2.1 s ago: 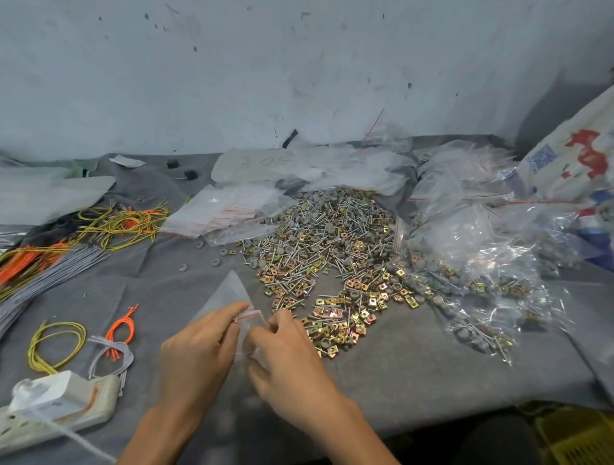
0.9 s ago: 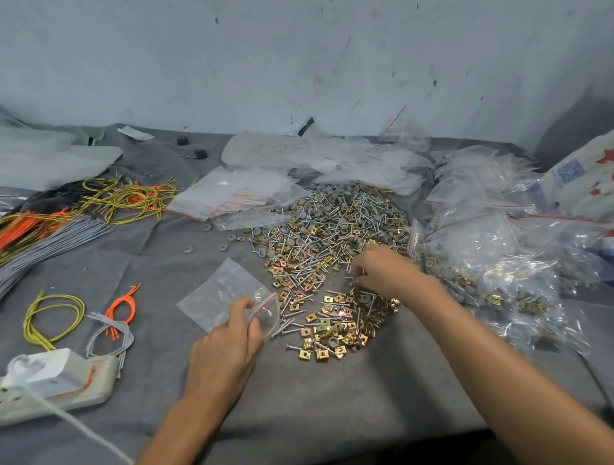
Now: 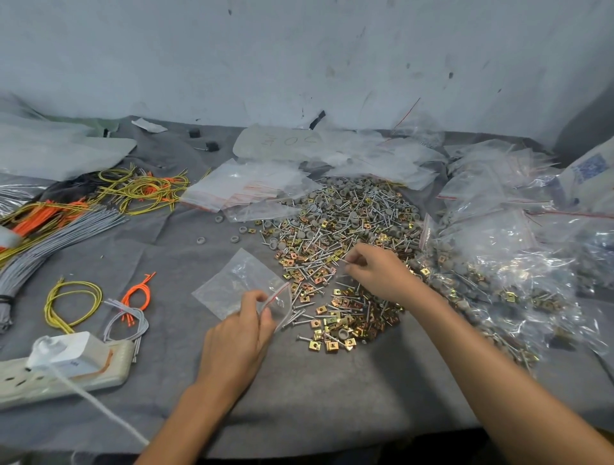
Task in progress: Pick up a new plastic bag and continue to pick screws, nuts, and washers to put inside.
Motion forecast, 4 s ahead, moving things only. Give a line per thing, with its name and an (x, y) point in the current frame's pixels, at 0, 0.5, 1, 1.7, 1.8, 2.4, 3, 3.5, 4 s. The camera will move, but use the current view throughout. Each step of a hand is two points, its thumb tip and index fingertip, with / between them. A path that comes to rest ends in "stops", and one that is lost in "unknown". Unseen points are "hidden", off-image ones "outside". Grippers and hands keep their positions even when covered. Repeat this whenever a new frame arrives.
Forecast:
right hand: (346, 266)/(346, 267) (284, 318)/(288, 312) (290, 299)/(288, 299) (351, 258)/(352, 265) (347, 254)/(347, 260) (269, 306)/(274, 306) (353, 265)/(354, 269) (348, 254)/(347, 264) (289, 318)/(285, 315)

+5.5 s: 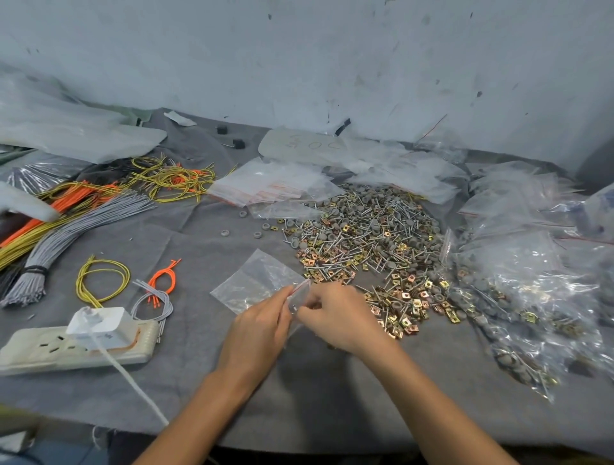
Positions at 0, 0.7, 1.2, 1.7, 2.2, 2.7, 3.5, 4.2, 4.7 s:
left hand: (287, 306)/(293, 287) (281, 302)/(287, 285) (283, 302)/(288, 285) (283, 301)/(289, 284) (278, 300)/(284, 282) (278, 300)/(284, 283) (276, 297)/(284, 281) stops
right hand: (300, 310)/(307, 317) (331, 317)/(333, 321) (318, 318)/(315, 316) (292, 309)/(297, 300) (318, 314)/(316, 309) (341, 300)/(341, 307) (287, 308)/(288, 304) (314, 282)/(317, 281) (332, 223)/(327, 222)

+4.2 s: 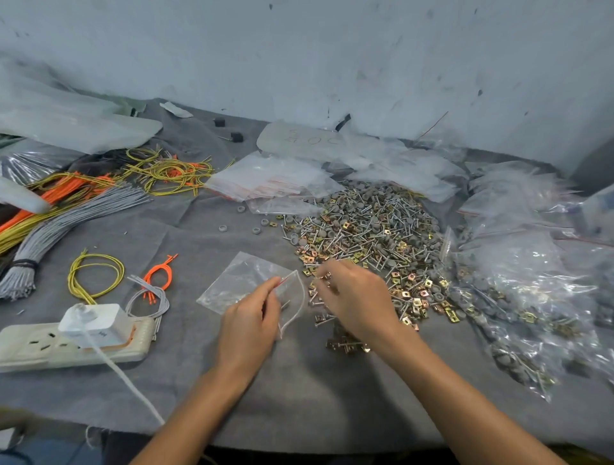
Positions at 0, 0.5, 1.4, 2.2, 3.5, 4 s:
right hand: (315, 280)/(318, 279) (333, 220)/(327, 219) (342, 234)/(335, 226) (290, 305)/(287, 299) (391, 246)/(392, 253) (280, 295)/(271, 289)

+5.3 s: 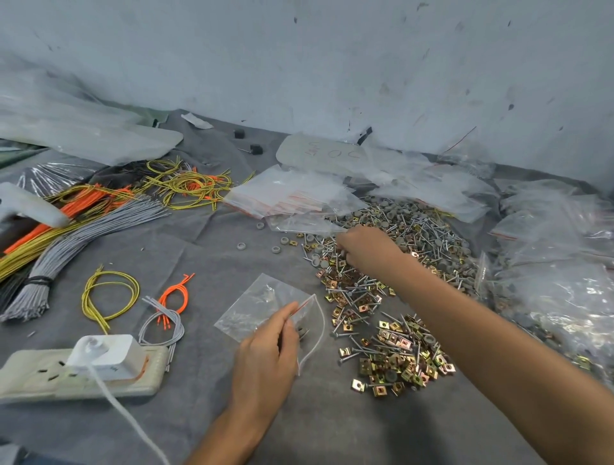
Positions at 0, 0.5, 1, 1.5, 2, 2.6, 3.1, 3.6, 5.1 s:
right hand: (356, 246)/(348, 246) (361, 255)/(363, 257) (316, 328)/(312, 322) (307, 336)/(309, 334) (348, 288)/(346, 288) (358, 256)/(367, 250) (359, 250)/(378, 262) (303, 333)/(310, 329) (328, 319)/(328, 319)

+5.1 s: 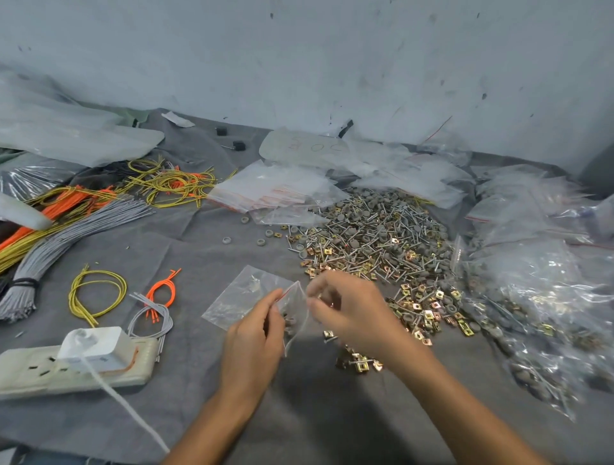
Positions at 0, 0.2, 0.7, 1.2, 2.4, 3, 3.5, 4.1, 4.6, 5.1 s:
right hand: (310, 302)/(310, 302) (293, 322)/(285, 314) (370, 299)/(364, 299) (366, 305)/(358, 306) (289, 308)/(295, 310) (381, 297)/(369, 301) (381, 287)/(380, 294) (384, 285)/(377, 287) (336, 307)/(326, 313) (297, 305)/(287, 306)

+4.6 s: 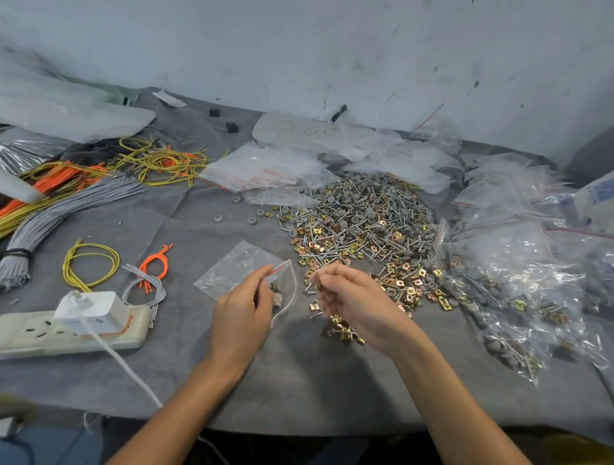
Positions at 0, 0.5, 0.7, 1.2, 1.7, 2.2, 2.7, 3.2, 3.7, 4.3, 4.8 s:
right hand: (322, 279)/(312, 284) (285, 278)/(276, 280) (292, 282)/(280, 282) (280, 290)/(276, 287) (352, 297)/(351, 296) (337, 293)/(328, 294) (321, 289)/(321, 287) (279, 289)/(270, 281) (311, 303)/(309, 301) (317, 290)/(319, 293) (286, 289)/(289, 289)

